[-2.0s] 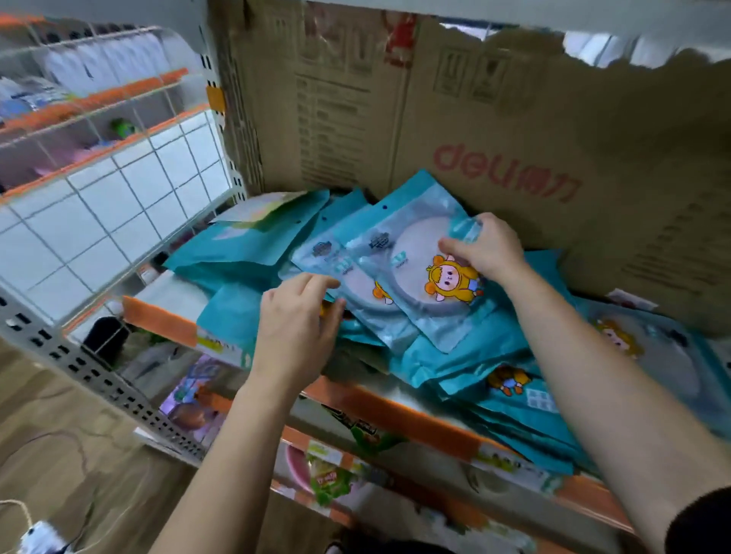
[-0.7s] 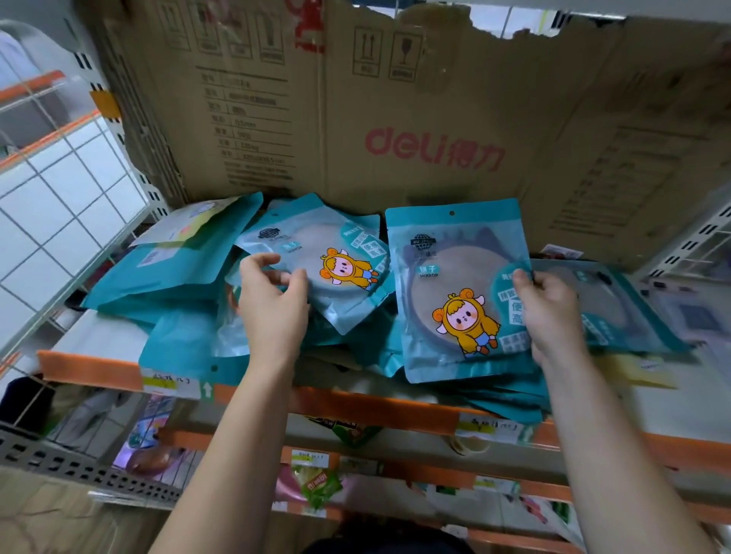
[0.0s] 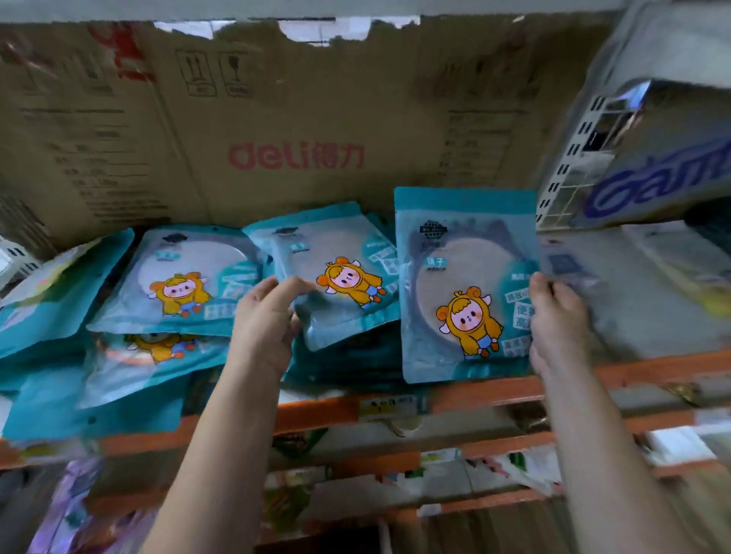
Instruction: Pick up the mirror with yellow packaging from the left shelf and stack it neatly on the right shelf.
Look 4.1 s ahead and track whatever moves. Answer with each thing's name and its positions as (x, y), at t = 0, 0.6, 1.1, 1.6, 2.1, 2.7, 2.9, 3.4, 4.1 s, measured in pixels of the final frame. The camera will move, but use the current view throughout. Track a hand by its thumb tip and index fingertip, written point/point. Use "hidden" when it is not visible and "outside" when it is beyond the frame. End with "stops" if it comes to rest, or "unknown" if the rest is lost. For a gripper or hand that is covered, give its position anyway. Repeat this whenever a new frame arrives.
teal mirror packet, dark rim: (468, 286) outside outside outside outside outside outside outside hidden
teal mirror packet, pale rim: (331, 272) (672, 310) outside outside outside outside outside outside outside
left hand: (310, 289)/(303, 285) (616, 303)/(628, 318) (720, 261)/outside outside outside outside outside outside outside
right hand: (538, 273)/(525, 280) outside outside outside outside outside outside outside outside

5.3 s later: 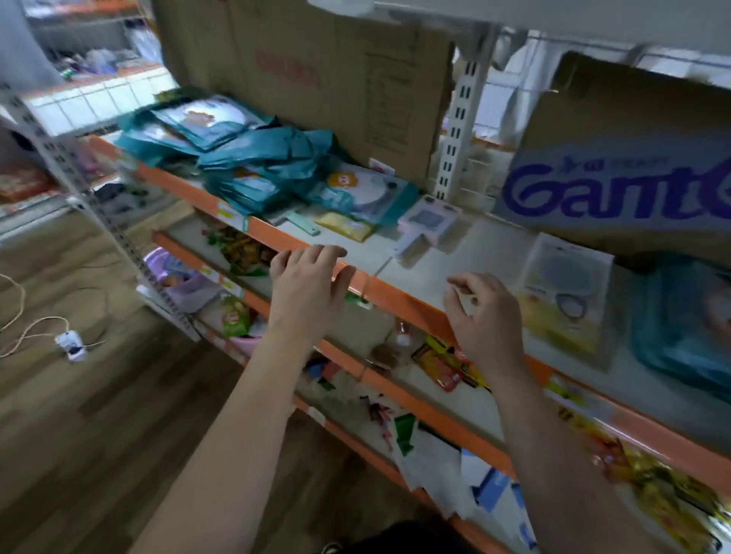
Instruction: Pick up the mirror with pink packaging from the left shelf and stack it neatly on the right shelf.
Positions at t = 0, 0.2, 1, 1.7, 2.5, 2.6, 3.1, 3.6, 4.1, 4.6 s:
teal mirror packet, gray crowned rim: (206, 118) (206, 118) (206, 118) (206, 118) (211, 119) (211, 121) (225, 124) (239, 129) (288, 144) (388, 232)
teal mirror packet, orange rim: hidden hidden (167, 131) (167, 131) (167, 131) (167, 131) (167, 131) (177, 116) (204, 83) (309, 147)
left hand: (347, 264)/(342, 253) (283, 249)/(280, 240) (196, 152)/(193, 149) (158, 95)/(159, 92) (141, 98)/(147, 98) (140, 99)/(145, 101) (144, 111)/(144, 118) (171, 115)/(171, 124) (191, 93)/(195, 99) (291, 155)/(288, 161)
right hand: (451, 289)/(449, 284) (374, 260)/(373, 256) (272, 139)/(277, 140) (220, 115)/(244, 125) (225, 132)/(248, 124) (230, 136)/(247, 126) (247, 129)/(257, 127) (266, 126)/(261, 124) (309, 155)/(306, 158) (411, 258)/(421, 263)

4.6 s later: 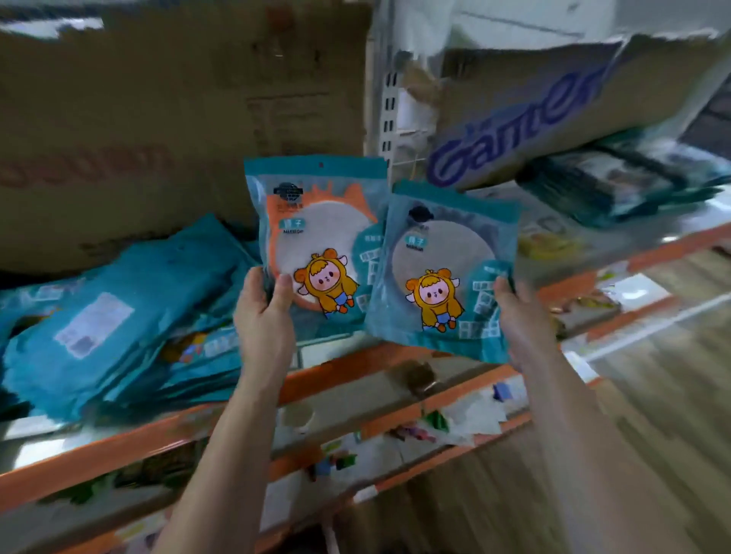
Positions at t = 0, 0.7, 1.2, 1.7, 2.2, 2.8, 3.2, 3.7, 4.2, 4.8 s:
teal mirror packet, gray crowned rim: (443, 270) (640, 252) (687, 203) (700, 176) (688, 174) (598, 167) (590, 176) (586, 171) (586, 171) hidden
teal mirror packet, orange rim: (320, 246) (544, 192) (593, 170) (616, 171) (621, 169) hidden hidden hidden hidden hidden
left hand: (283, 272)/(290, 281) (506, 212)/(515, 217) (560, 180)/(565, 190) (592, 171)/(580, 186) (608, 171)/(570, 181) (605, 220)/(578, 225) (604, 219)/(574, 226) (608, 221)/(577, 231) (525, 302)/(498, 303) (348, 421)/(328, 421)
right hand: (500, 272)/(492, 272) (702, 260)/(683, 266) outside/(723, 215) outside/(729, 182) outside/(727, 172) (655, 138)/(642, 150) (644, 162)/(647, 161) (643, 171)/(632, 168) (553, 259)/(540, 257) (393, 324)/(382, 321)

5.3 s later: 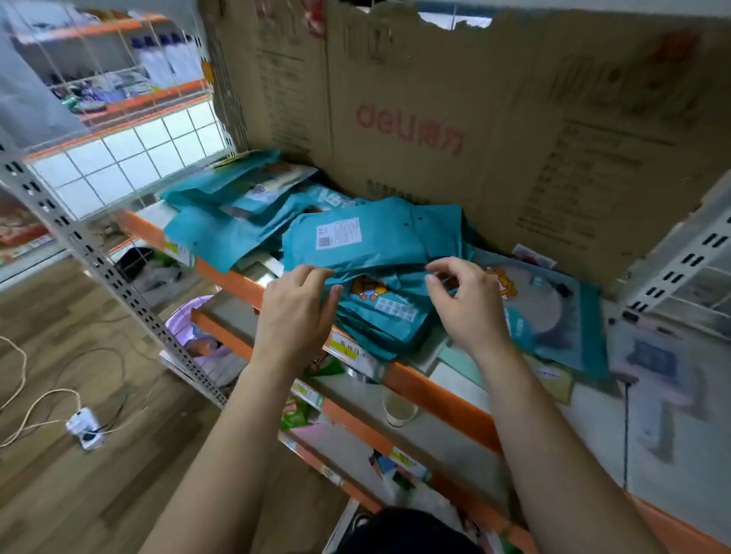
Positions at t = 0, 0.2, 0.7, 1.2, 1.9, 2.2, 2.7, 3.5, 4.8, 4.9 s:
teal mirror packet, blue rim: (354, 238) (354, 238) (360, 233) (342, 174) (274, 183) (278, 188) (270, 213) (267, 217) (425, 271) (486, 310)
teal mirror packet, orange rim: hidden hidden hidden (334, 226) (339, 226) (360, 234) (365, 239) (306, 171) (527, 414) (618, 486)
left hand: (335, 287)/(327, 278) (340, 271)/(334, 259) (365, 270)/(365, 244) (311, 175)/(295, 201) (232, 156)/(237, 178) (252, 170)/(246, 175) (245, 192)/(241, 200) (243, 196)/(246, 201) (387, 247)/(384, 252) (441, 277)/(444, 282)
right hand: (430, 274)/(427, 270) (427, 266)/(423, 263) (429, 275)/(428, 273) (419, 270)/(420, 266) (352, 248)/(382, 240) (385, 264)/(407, 245) (336, 220)/(367, 228) (345, 164)/(340, 181) (594, 458)/(583, 454) outside/(682, 544)

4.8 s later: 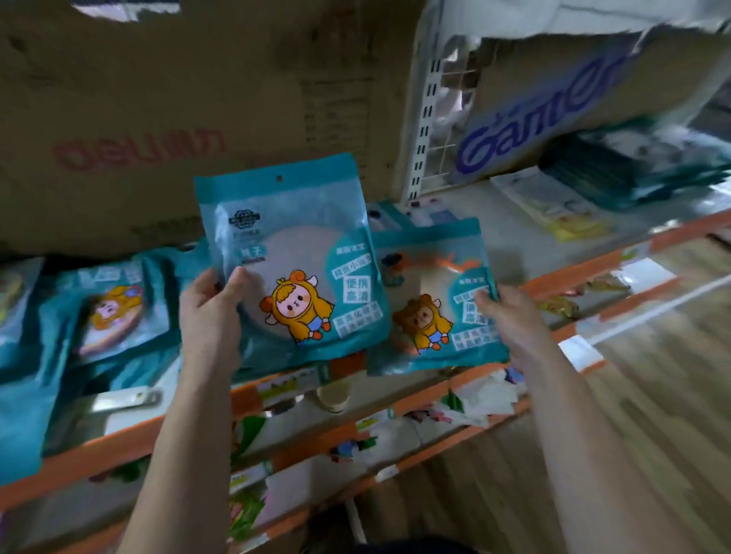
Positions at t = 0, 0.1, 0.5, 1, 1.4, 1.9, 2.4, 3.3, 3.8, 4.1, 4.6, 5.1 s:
teal mirror packet, blue rim: (295, 265) (360, 258) (541, 241) (593, 164) (625, 141) (649, 142) (663, 155) (634, 148) stops
teal mirror packet, orange rim: (434, 299) (494, 293) (669, 277) outside outside (708, 136) (683, 137) (704, 136) stops
left hand: (244, 270)/(248, 276) (312, 259)/(320, 261) (504, 234)/(512, 232) (569, 162)/(565, 159) (602, 129)/(613, 128) (632, 133)/(644, 126) (652, 153)/(662, 145) (634, 136)/(623, 139) (626, 147)/(624, 157) (625, 201)/(614, 208) (560, 308)/(537, 305) (441, 390)/(418, 390)
right hand: (474, 291)/(466, 295) (533, 294)/(524, 294) (720, 286)/(707, 285) outside outside outside (702, 134)/(702, 137) (705, 202)/(696, 200) (700, 202)/(694, 200) (677, 212)/(669, 212) (587, 256)/(581, 256) (470, 294)/(461, 292)

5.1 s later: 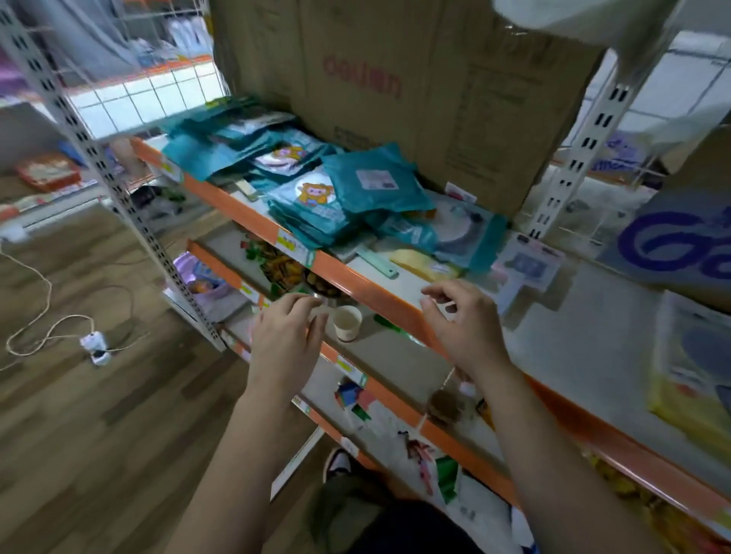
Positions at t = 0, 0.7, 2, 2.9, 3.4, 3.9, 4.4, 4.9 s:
teal mirror packet, gray spiked rim: (375, 180) (377, 178) (427, 169) (387, 238) (436, 264) (579, 381) outside outside
teal mirror packet, pale rim: (311, 201) (311, 201) (311, 201) (305, 175) (338, 161) (471, 234) (696, 342) outside
left hand: (322, 313)/(318, 303) (275, 193)/(274, 190) (310, 166)/(310, 169) (307, 157)/(305, 167) (332, 157)/(335, 155) (452, 215)/(461, 212) (649, 302)/(668, 310) outside
right hand: (425, 298)/(423, 292) (326, 184)/(357, 179) (437, 144)/(432, 145) (392, 227)/(392, 231) (427, 271)/(435, 264) (603, 430)/(604, 416) outside outside

